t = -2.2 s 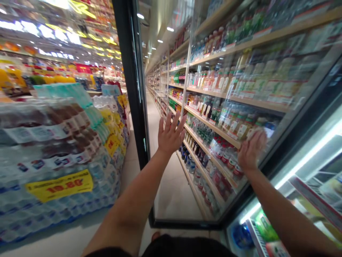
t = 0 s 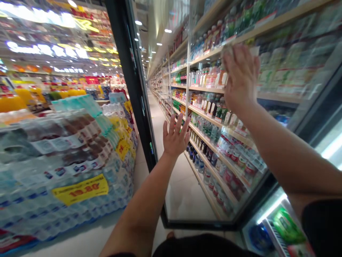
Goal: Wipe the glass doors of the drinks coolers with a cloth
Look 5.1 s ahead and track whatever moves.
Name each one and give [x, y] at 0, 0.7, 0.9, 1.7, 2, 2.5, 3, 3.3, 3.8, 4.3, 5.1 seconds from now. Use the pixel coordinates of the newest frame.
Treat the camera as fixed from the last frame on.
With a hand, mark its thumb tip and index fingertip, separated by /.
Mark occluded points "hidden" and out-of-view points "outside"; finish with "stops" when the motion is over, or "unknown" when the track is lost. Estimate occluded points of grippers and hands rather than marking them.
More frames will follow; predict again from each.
pale wiping cloth: [239, 56] [193, 109] [216, 78] [246, 40] [200, 104] [218, 136] [194, 163] [192, 152] [208, 142] [232, 130] [267, 122]
right hand: [225, 82]/[220, 62] [196, 116]/[182, 105] [212, 100]/[202, 84] [230, 64]/[226, 42] [209, 110]/[194, 100] [227, 139]/[213, 132] [202, 166]/[190, 162] [194, 164]/[184, 157] [206, 154]/[197, 145] [223, 141]/[222, 128] [255, 134]/[263, 119]

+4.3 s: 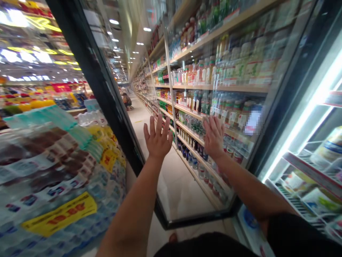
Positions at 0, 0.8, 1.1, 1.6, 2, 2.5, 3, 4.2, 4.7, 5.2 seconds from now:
pale wiping cloth: [213, 124] [242, 113] [242, 139] [230, 131] [203, 129] [191, 127] [187, 126] [210, 102] [231, 101] [248, 106]
right hand: [207, 137]/[203, 124] [234, 125]/[239, 111] [238, 138]/[245, 125] [225, 133]/[225, 120] [200, 133]/[197, 120] [189, 131]/[182, 119] [184, 130]/[176, 119] [204, 117]/[199, 103] [223, 116]/[227, 100] [239, 118]/[247, 104]

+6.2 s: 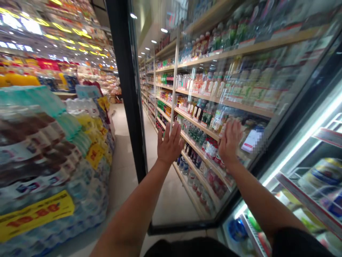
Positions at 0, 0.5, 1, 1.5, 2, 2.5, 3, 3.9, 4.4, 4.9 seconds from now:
pale wiping cloth: [232, 128] [208, 135] [200, 132] [222, 128] [233, 131] [244, 128] [224, 123] [212, 137] [212, 132] [214, 139]
right hand: [227, 132]/[230, 118] [204, 138]/[202, 124] [197, 138]/[191, 125] [217, 138]/[215, 125] [226, 142]/[225, 130] [234, 139]/[236, 127] [216, 138]/[215, 125] [208, 147]/[203, 136] [207, 144]/[202, 133] [211, 149]/[205, 139]

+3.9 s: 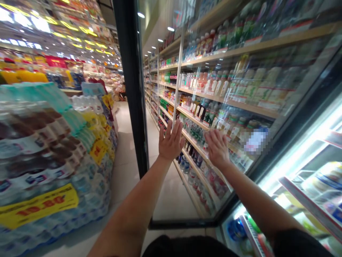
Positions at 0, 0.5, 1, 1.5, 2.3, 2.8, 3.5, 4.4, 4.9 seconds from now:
pale wiping cloth: [214, 137] [214, 132] [216, 139] [206, 129] [190, 135] [203, 146] [173, 125] [189, 115] [190, 107]
left hand: [184, 138]/[182, 124] [184, 138]/[182, 124] [184, 138]/[182, 124] [184, 138]/[181, 125] [193, 148]/[198, 141] [204, 158]/[212, 147] [184, 139]/[181, 125] [196, 130]/[195, 116] [196, 125]/[198, 110]
right hand: [210, 147]/[205, 136] [209, 144]/[204, 132] [212, 149]/[207, 139] [197, 142]/[197, 127] [222, 144]/[222, 133] [223, 145]/[223, 133] [222, 143]/[225, 132] [221, 141]/[225, 130] [220, 142]/[224, 130]

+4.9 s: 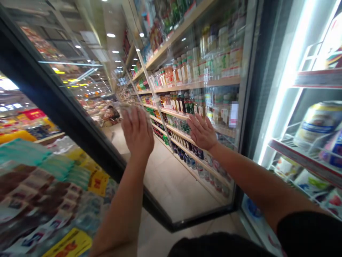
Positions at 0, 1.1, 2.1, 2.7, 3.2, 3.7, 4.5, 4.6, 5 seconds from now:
pale wiping cloth: [132, 112] [128, 122] [136, 130] [167, 123] [160, 139] [142, 154] [106, 119] [123, 127] [131, 101]
left hand: [152, 128]/[144, 112] [150, 135]/[142, 119] [156, 143]/[150, 129] [168, 133]/[174, 118] [164, 147]/[168, 134] [150, 158]/[144, 147] [129, 133]/[114, 119] [144, 138]/[131, 125] [150, 118]/[143, 100]

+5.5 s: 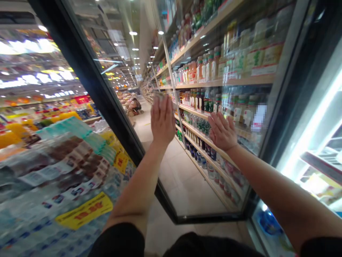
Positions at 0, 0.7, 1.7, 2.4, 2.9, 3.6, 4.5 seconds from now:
pale wiping cloth: [162, 101] [152, 129] [166, 107] [185, 90] [171, 101] [155, 112] [135, 107]
left hand: [174, 118]/[173, 102] [163, 140]/[159, 127] [174, 122]/[175, 108] [191, 108]/[196, 91] [180, 119]/[180, 103] [167, 128]/[162, 113] [149, 121]/[139, 106]

